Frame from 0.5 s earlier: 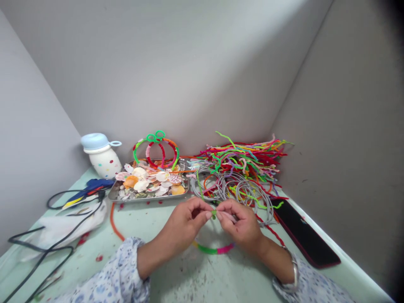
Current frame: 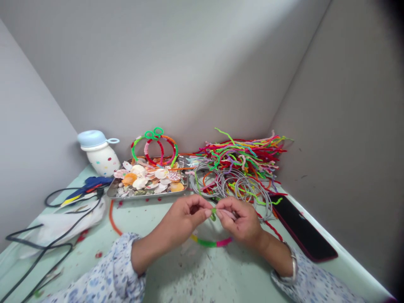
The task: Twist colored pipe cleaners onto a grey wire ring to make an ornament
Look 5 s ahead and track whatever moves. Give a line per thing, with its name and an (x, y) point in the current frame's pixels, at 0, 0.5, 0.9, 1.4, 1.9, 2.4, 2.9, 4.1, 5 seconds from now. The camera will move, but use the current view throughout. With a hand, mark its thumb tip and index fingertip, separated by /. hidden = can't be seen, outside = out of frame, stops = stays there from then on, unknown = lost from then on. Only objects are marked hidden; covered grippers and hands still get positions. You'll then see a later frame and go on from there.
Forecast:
grey wire ring with multicolored wrapping: (215, 244) (215, 243) (216, 243) (216, 243) (215, 244) (215, 242) (215, 242) (217, 237) (217, 227)
lime green pipe cleaner: (213, 216) (210, 222) (208, 229) (208, 237) (204, 245) (205, 251) (205, 243) (209, 248) (208, 247)
left hand: (215, 212)/(214, 214) (212, 214)/(211, 217) (209, 218)/(209, 221) (209, 218)/(209, 224) (210, 219)/(207, 224) (212, 219)/(207, 226) (212, 212)/(210, 219) (216, 215)/(212, 223) (217, 215)/(214, 221)

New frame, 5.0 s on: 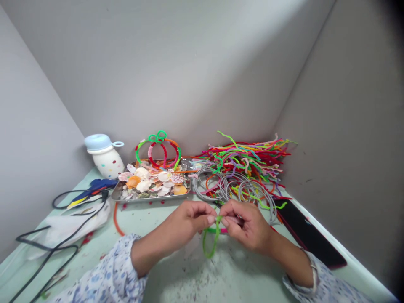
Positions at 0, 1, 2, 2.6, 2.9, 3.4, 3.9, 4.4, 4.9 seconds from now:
grey wire ring with multicolored wrapping: (221, 231) (221, 240) (222, 243) (220, 245) (225, 245) (226, 238) (226, 251) (230, 229) (229, 230)
lime green pipe cleaner: (212, 252) (217, 249) (212, 259) (213, 257) (202, 258) (253, 269) (252, 289) (257, 293) outside
left hand: (221, 220)/(218, 226) (217, 219)/(217, 214) (212, 214)/(214, 208) (213, 219)/(213, 221) (207, 215)/(209, 217) (221, 237)/(220, 236) (221, 238)/(225, 243) (226, 239)/(231, 240) (228, 249)/(234, 253)
right hand: (224, 222)/(223, 223) (222, 214)/(219, 215) (222, 209)/(220, 212) (220, 216)/(217, 219) (222, 211)/(219, 201) (225, 218)/(220, 226) (228, 230)/(222, 231) (240, 239)/(236, 237) (241, 249)/(235, 253)

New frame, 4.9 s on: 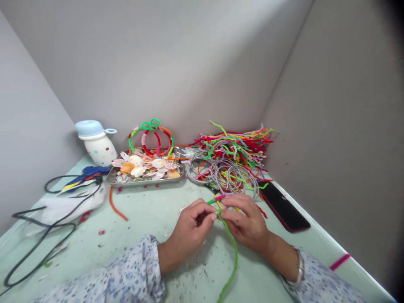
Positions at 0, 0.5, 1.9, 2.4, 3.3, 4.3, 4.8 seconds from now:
lime green pipe cleaner: (235, 255) (219, 266) (217, 264) (218, 264) (157, 236) (161, 207) (168, 194)
left hand: (215, 214)/(220, 217) (215, 220)/(221, 224) (214, 219)/(217, 217) (215, 220)/(217, 219) (216, 219)/(215, 221) (216, 213)/(213, 222) (215, 213)/(212, 222)

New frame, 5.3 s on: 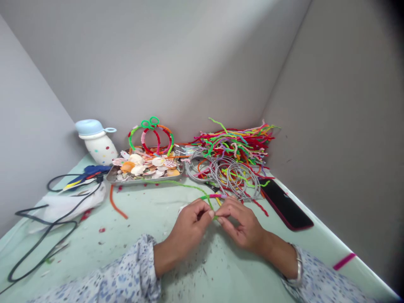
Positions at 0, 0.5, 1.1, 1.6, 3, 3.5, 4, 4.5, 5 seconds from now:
lime green pipe cleaner: (170, 183) (166, 195) (175, 186) (174, 184) (181, 187) (184, 189) (187, 189) (191, 189) (193, 194)
left hand: (213, 211)/(209, 221) (214, 210)/(213, 219) (213, 210)/(213, 218) (212, 214)/(220, 212) (212, 212)/(218, 214) (213, 213)/(217, 216) (213, 214)/(217, 217) (214, 215)/(216, 222) (214, 214)/(216, 225)

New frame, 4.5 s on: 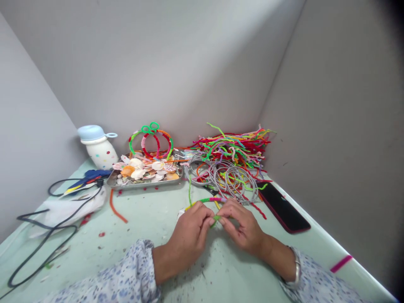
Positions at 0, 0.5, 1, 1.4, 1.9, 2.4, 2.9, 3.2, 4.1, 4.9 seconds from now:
lime green pipe cleaner: (190, 193) (192, 198) (192, 199) (192, 199) (191, 198) (214, 229) (214, 230) (213, 231) (206, 228) (210, 229)

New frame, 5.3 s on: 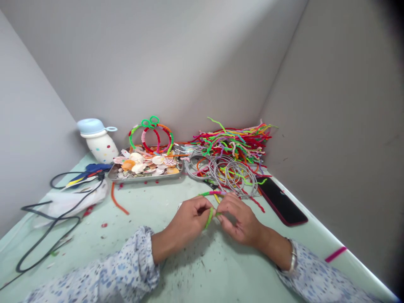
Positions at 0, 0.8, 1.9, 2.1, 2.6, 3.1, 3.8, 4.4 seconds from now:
grey wire ring with multicolored wrapping: (210, 194) (218, 196) (224, 197) (215, 193) (210, 190) stops
lime green pipe cleaner: (210, 219) (211, 198) (194, 199) (186, 197) (182, 223) (181, 219) (176, 208) (186, 211)
left hand: (212, 211)/(214, 218) (200, 200)/(208, 192) (242, 271)/(255, 266) (210, 214)/(215, 197) (213, 209)/(212, 216) (210, 210)/(211, 218) (210, 215)/(207, 223) (212, 212)/(213, 215)
right hand: (221, 217)/(219, 217) (227, 203)/(226, 205) (231, 196)/(230, 196) (226, 204)/(225, 205) (219, 212)/(217, 213) (216, 216)/(214, 217) (216, 220)/(213, 222) (220, 211)/(218, 212)

